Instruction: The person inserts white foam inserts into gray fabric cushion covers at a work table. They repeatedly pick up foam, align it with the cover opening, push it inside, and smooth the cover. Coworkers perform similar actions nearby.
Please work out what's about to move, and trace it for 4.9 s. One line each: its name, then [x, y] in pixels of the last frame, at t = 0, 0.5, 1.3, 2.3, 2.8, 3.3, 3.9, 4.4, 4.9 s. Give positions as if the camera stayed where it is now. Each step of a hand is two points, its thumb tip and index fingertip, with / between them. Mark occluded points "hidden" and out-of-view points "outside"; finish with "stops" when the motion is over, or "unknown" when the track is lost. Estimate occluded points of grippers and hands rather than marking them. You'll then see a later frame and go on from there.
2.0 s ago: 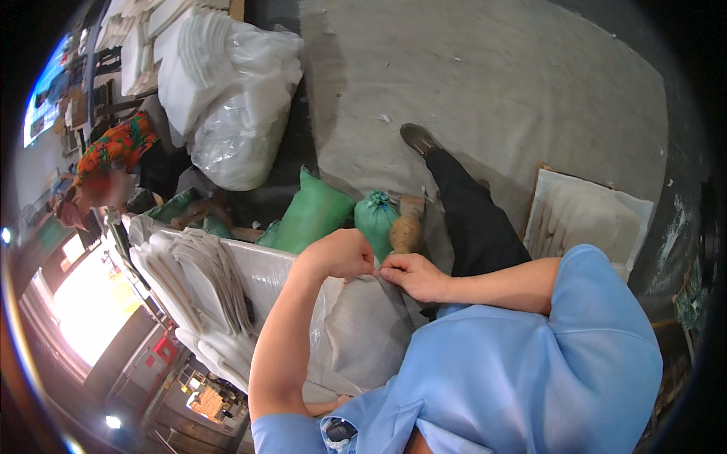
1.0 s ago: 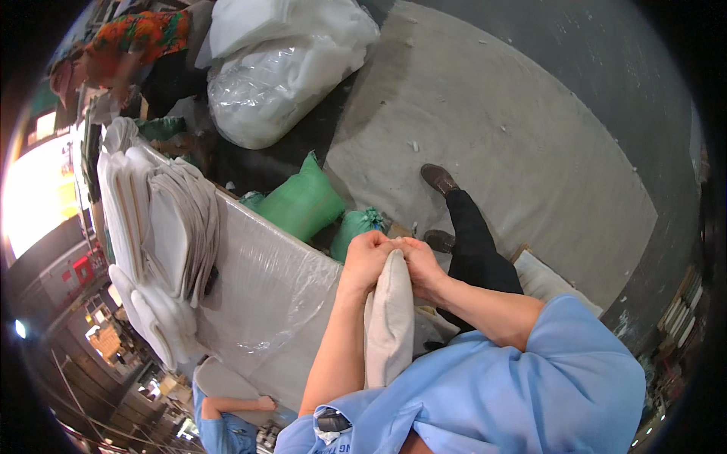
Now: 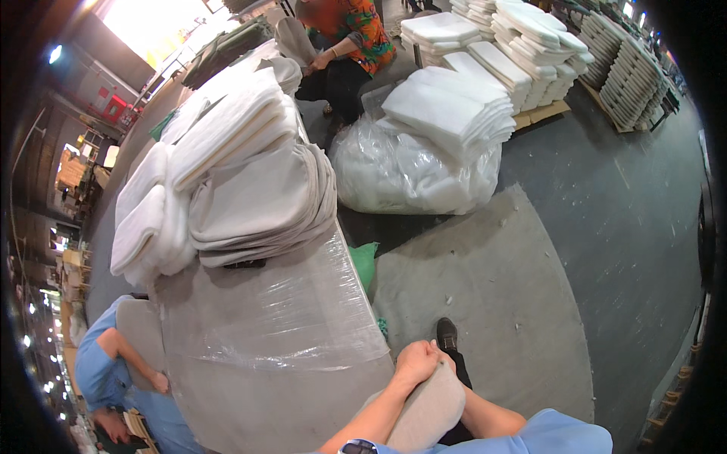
gray padded cushion cover: [427, 411] [450, 410] [437, 417] [425, 412] [393, 421] [419, 399] [404, 431] [377, 426] [376, 427]
left hand: [436, 350]/[430, 356] [464, 346]/[458, 356] [443, 348]/[438, 356] [432, 335]/[439, 334] [405, 339]/[415, 337] [385, 356]/[391, 348] [377, 390]/[369, 384] [355, 395]/[345, 393] [340, 419]/[333, 425]
right hand: [434, 336]/[423, 350] [447, 333]/[438, 348] [449, 334]/[446, 349] [411, 337]/[401, 349] [403, 340]/[395, 356] [451, 338]/[432, 355] [443, 337]/[443, 367] [390, 352]/[399, 369] [369, 381]/[386, 373]

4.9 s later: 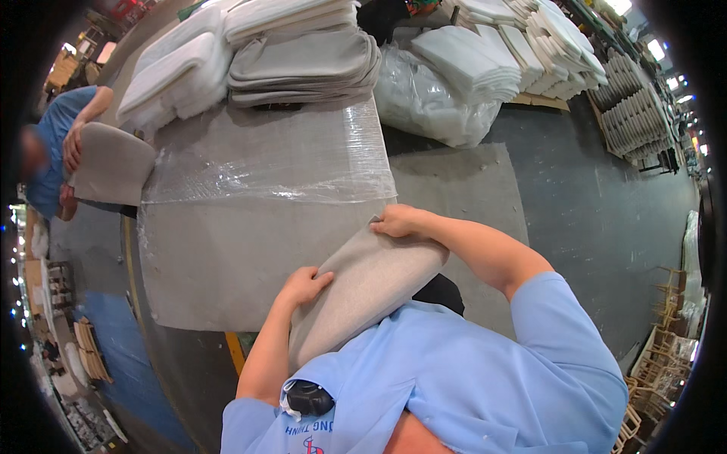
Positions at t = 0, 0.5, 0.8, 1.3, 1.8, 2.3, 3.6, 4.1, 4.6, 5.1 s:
gray padded cushion cover: [363, 286] [378, 297] [372, 291] [370, 295] [372, 290] [367, 287] [321, 215] [268, 156] [352, 204] [341, 196]
left hand: [330, 271]/[320, 282] [317, 266]/[315, 274] [312, 271]/[308, 280] [304, 280]/[303, 293] [298, 292]/[299, 302] [293, 288]/[291, 291] [319, 348]/[275, 358] [307, 322]/[294, 302] [310, 266]/[317, 250] [335, 230]/[334, 243]
right hand: [368, 230]/[381, 231] [368, 227]/[385, 237] [363, 219]/[379, 227] [366, 221]/[379, 224] [376, 226]/[383, 224] [368, 214]/[371, 213] [397, 180]/[367, 183] [382, 174]/[335, 117] [382, 187]/[338, 195] [378, 227]/[346, 247]

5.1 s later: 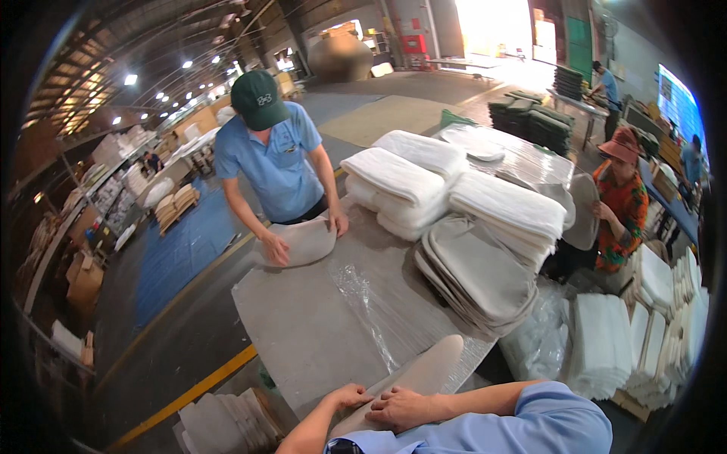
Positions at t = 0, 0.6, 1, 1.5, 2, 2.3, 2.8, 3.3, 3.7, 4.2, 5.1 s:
gray padded cushion cover: [409, 384] [406, 397] [404, 399] [412, 398] [407, 401] [413, 404] [424, 409] [429, 413] [427, 413] [418, 404] [415, 410]
left hand: [381, 396]/[374, 400] [371, 382]/[365, 384] [367, 378]/[364, 380] [370, 380]/[369, 382] [325, 421]/[328, 425] [337, 432]/[342, 437] [343, 428]/[340, 441] [342, 432]/[344, 446] [340, 425]/[343, 440] [334, 407]/[328, 410] [411, 394]/[403, 379]
right hand: [396, 425]/[369, 415] [419, 360]/[417, 355] [404, 356]/[407, 356] [405, 354]/[409, 354] [444, 322]/[449, 322] [450, 346]/[460, 357] [446, 348]/[462, 361] [446, 347]/[465, 357] [446, 343]/[463, 356] [435, 335]/[447, 334] [427, 380]/[419, 363]

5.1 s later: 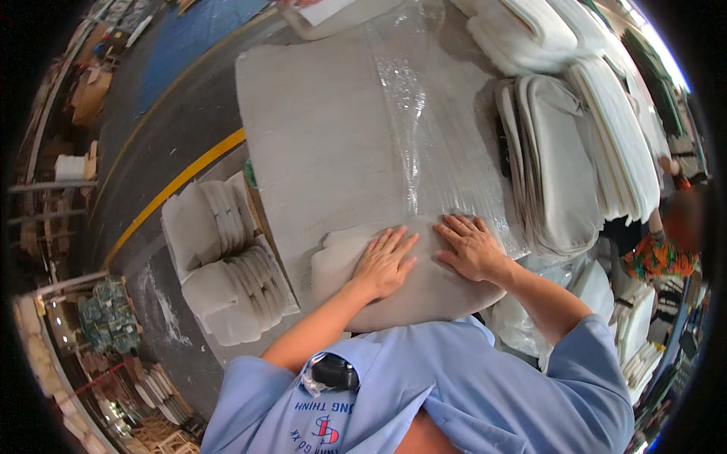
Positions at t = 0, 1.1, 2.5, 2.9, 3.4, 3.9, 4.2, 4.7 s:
gray padded cushion cover: [407, 276] [410, 273] [397, 206] [392, 209] [410, 201] [413, 198] [418, 197] [403, 195]
left hand: [413, 260]/[412, 233] [321, 251]/[318, 261] [318, 104]/[346, 93] [362, 134]/[334, 116] [347, 114]/[344, 109] [349, 107]/[345, 115] [351, 101]/[347, 111] [358, 40]/[387, 62]
right hand: [439, 253]/[438, 224] [469, 223]/[493, 222] [414, 315]/[433, 271] [419, 263]/[419, 238] [364, 105]/[355, 92] [358, 96]/[358, 95] [353, 103]/[347, 103] [343, 113]/[340, 114]

